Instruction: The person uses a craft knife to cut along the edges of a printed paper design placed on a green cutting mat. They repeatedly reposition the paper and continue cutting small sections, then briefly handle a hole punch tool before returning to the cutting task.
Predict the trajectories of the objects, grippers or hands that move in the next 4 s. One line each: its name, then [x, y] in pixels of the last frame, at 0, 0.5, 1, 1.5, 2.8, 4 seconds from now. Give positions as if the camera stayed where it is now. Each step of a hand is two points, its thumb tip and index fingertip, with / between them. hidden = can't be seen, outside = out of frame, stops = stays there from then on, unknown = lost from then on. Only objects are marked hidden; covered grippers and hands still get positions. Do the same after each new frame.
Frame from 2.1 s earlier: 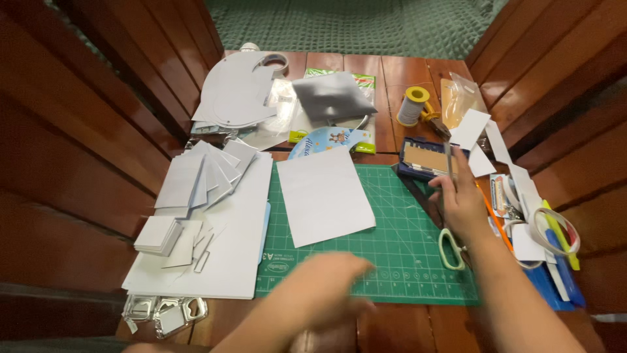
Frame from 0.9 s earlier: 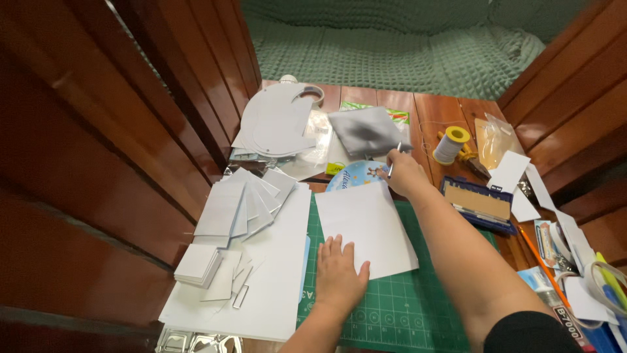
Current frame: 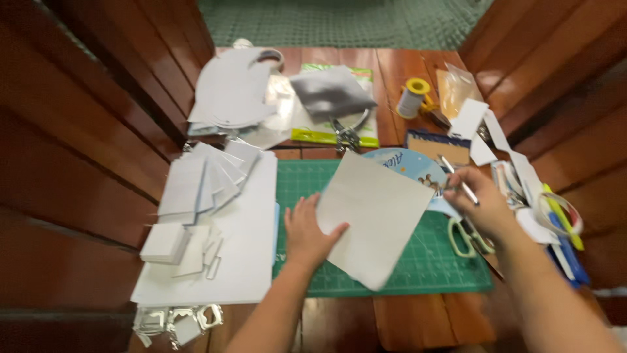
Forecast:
silver craft knife: [459, 180] [441, 237] [406, 244] [401, 249] [417, 251] [405, 264]
white paper sheet: [372, 218] [352, 208] [355, 187] [345, 180] [341, 180] [340, 180]
blue curved printed paper design: [409, 167] [416, 209] [394, 212] [387, 213] stops
left hand: [347, 226]/[316, 197] [306, 191]/[294, 182] [321, 204]/[292, 189] [338, 220]/[336, 214] [363, 255]/[361, 229] [362, 255]/[362, 229]
right hand: [443, 198]/[449, 192] [417, 238]/[429, 234] [389, 239]/[405, 235] [383, 244]/[396, 240] [388, 250]/[384, 244] [377, 257]/[379, 255]

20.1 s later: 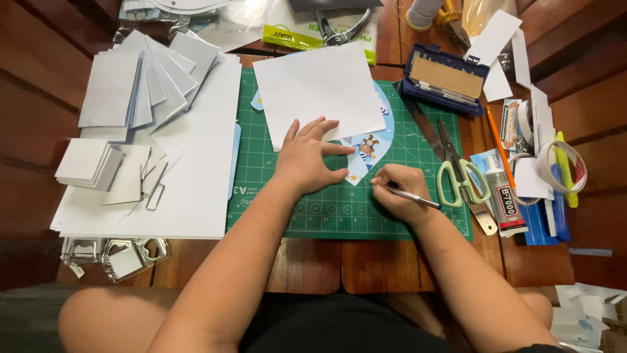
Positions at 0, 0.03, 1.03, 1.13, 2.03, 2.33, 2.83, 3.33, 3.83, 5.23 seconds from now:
silver craft knife: [407, 194] [407, 194] [406, 194] [406, 195] [438, 165] [431, 163] [437, 160] [450, 163] [456, 162] [447, 231]
white paper sheet: [319, 96] [319, 95] [319, 96] [318, 95] [310, 86] [311, 81] [339, 101] [367, 122] [340, 134] [362, 185]
blue curved printed paper design: [377, 136] [377, 136] [377, 137] [377, 137] [381, 136] [381, 136] [381, 136] [408, 151] [339, 206] [297, 143]
right hand: [376, 184]/[379, 187] [375, 184]/[379, 187] [375, 184]/[379, 188] [374, 184]/[379, 188] [406, 156]/[411, 155] [400, 156]/[404, 154] [407, 153]/[409, 150] [441, 169]/[436, 163] [438, 149]/[425, 139] [416, 209]/[424, 200]

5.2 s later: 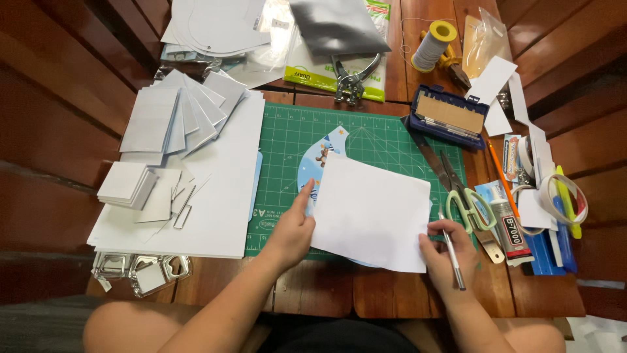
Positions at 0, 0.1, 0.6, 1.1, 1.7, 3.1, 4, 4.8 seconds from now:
silver craft knife: [453, 258] [452, 260] [439, 261] [428, 177] [379, 137] [376, 142] stops
blue curved printed paper design: [312, 172] [310, 174] [339, 143] [339, 138] [340, 135] [342, 135] [341, 134] hidden
left hand: [307, 217]/[310, 179] [306, 216]/[310, 176] [347, 175]/[340, 151] [348, 171]/[342, 147] stops
right hand: [423, 236]/[430, 227] [423, 238]/[429, 231] [413, 242]/[416, 235] [420, 164]/[410, 162] [357, 136]/[353, 128] [355, 137]/[354, 134] stops

